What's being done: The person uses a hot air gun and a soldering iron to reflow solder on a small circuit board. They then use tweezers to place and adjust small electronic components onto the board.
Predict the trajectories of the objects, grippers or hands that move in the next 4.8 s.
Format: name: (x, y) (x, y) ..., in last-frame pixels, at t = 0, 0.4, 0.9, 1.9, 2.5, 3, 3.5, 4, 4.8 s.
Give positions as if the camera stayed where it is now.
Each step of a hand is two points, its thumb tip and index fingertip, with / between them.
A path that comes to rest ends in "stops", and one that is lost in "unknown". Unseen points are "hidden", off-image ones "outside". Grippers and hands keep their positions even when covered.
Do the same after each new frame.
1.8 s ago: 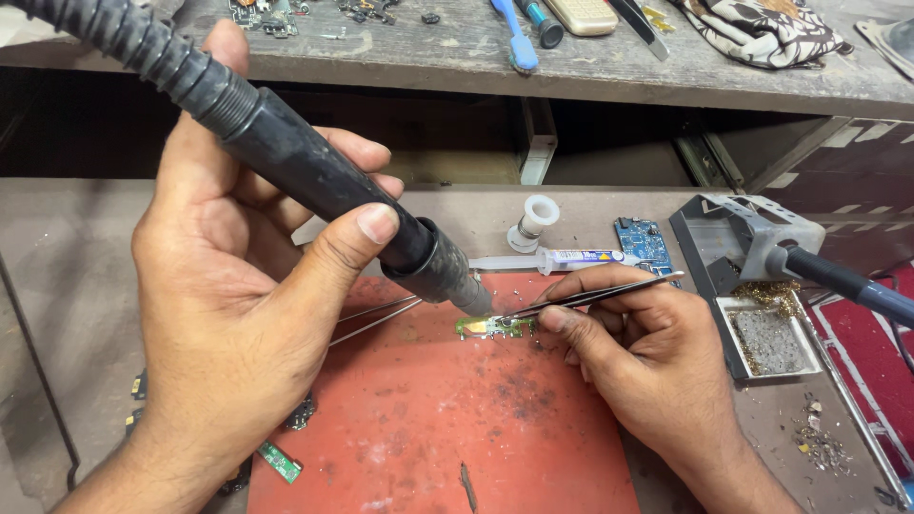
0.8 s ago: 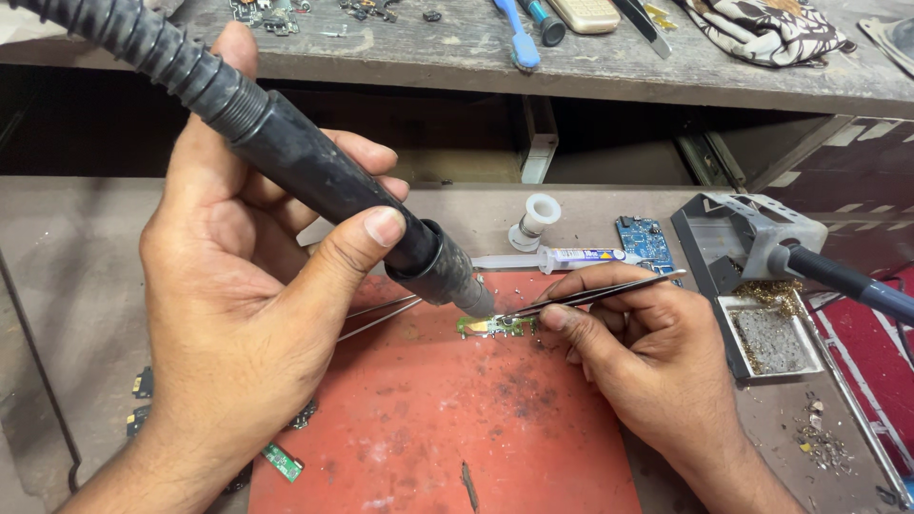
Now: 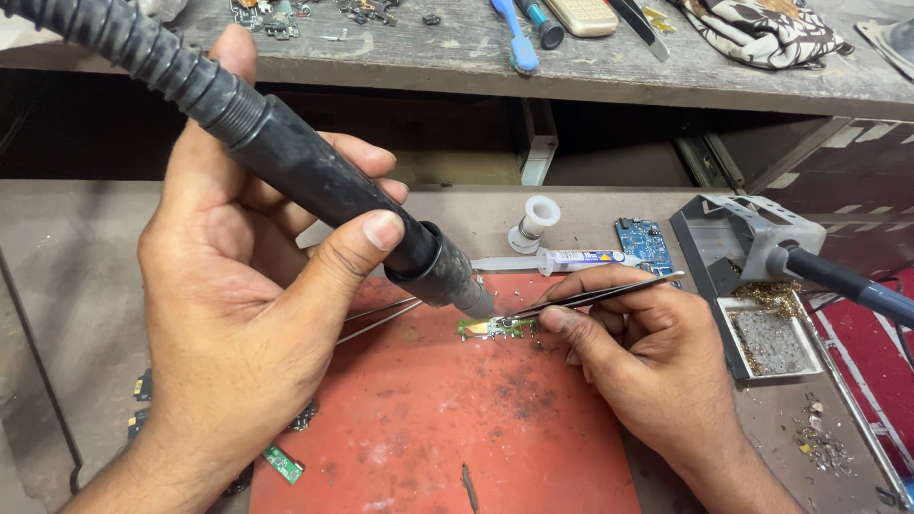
black hot air gun: (334, 190) (280, 172) (278, 174) (284, 177) (293, 182) (290, 179) (288, 176) (284, 180) (293, 178)
dark metal tweezers: (594, 296) (593, 294) (592, 296) (593, 294) (622, 285) (683, 268) (685, 261) (687, 266) (665, 290)
left hand: (383, 219)/(245, 39) (346, 187)/(190, 34) (348, 188)/(215, 74) (342, 190)/(220, 78) (350, 197)/(233, 75) (344, 194)/(226, 68) (340, 190)/(221, 63) (339, 195)/(218, 67) (345, 195)/(228, 63)
right hand: (555, 315)/(552, 298) (555, 314)/(553, 297) (555, 317)/(555, 299) (554, 315)/(554, 298) (579, 301)/(582, 285) (624, 282)/(630, 264) (636, 274)/(642, 254) (643, 279)/(647, 260) (631, 308)/(634, 286)

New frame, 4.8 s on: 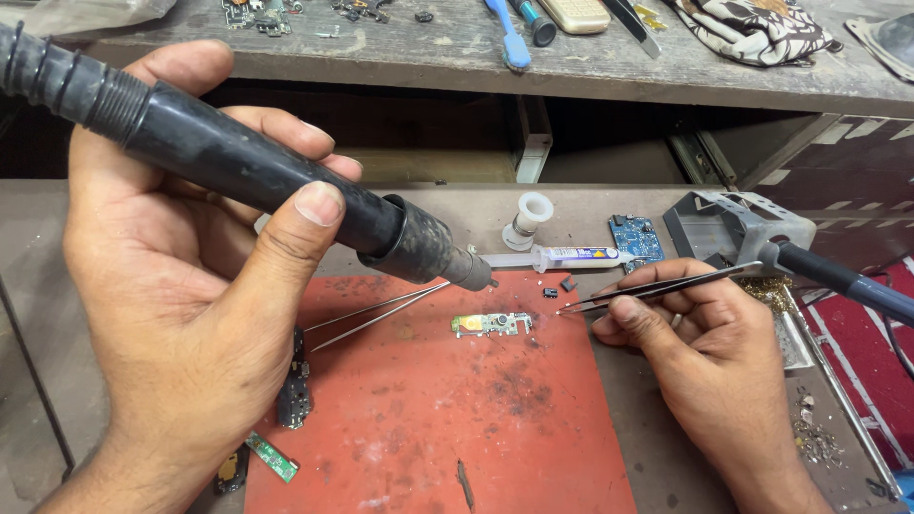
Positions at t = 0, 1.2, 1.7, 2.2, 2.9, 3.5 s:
dark metal tweezers: (658, 287) (669, 288) (672, 292) (675, 298) stops

